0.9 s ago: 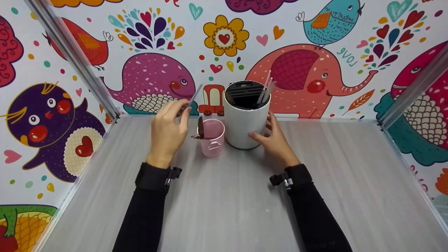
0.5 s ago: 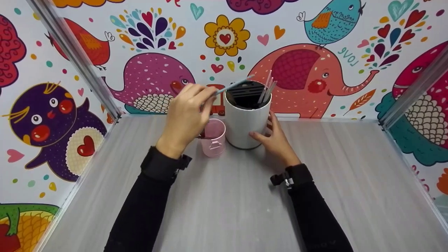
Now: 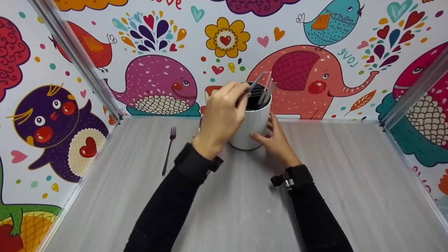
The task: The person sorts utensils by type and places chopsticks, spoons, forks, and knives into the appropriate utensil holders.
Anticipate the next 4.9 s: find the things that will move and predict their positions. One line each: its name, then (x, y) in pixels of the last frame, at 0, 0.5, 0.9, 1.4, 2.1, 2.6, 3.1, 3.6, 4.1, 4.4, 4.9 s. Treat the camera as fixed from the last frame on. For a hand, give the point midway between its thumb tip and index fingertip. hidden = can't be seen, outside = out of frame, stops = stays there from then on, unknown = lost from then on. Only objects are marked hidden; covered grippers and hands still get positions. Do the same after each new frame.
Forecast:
gray chopstick: (251, 88) (254, 82) (257, 86) (259, 93) (260, 93) (261, 95) (260, 94) (262, 95) (262, 95) (262, 95) hidden
left hand: (250, 93) (258, 91) (258, 95) (259, 97) (258, 95) (258, 94) (256, 92) (261, 90) (262, 92) (259, 97) (240, 101)

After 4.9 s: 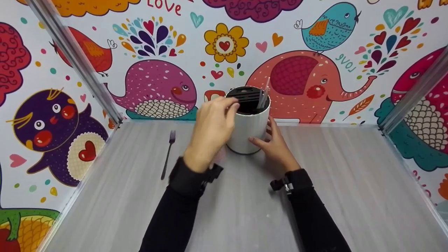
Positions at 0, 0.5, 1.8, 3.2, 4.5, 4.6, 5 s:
purple metal fork: (168, 154) hidden (171, 152) (202, 102) (229, 115) stops
left hand: (239, 106) (180, 118) (171, 159) (217, 103) (237, 113) stops

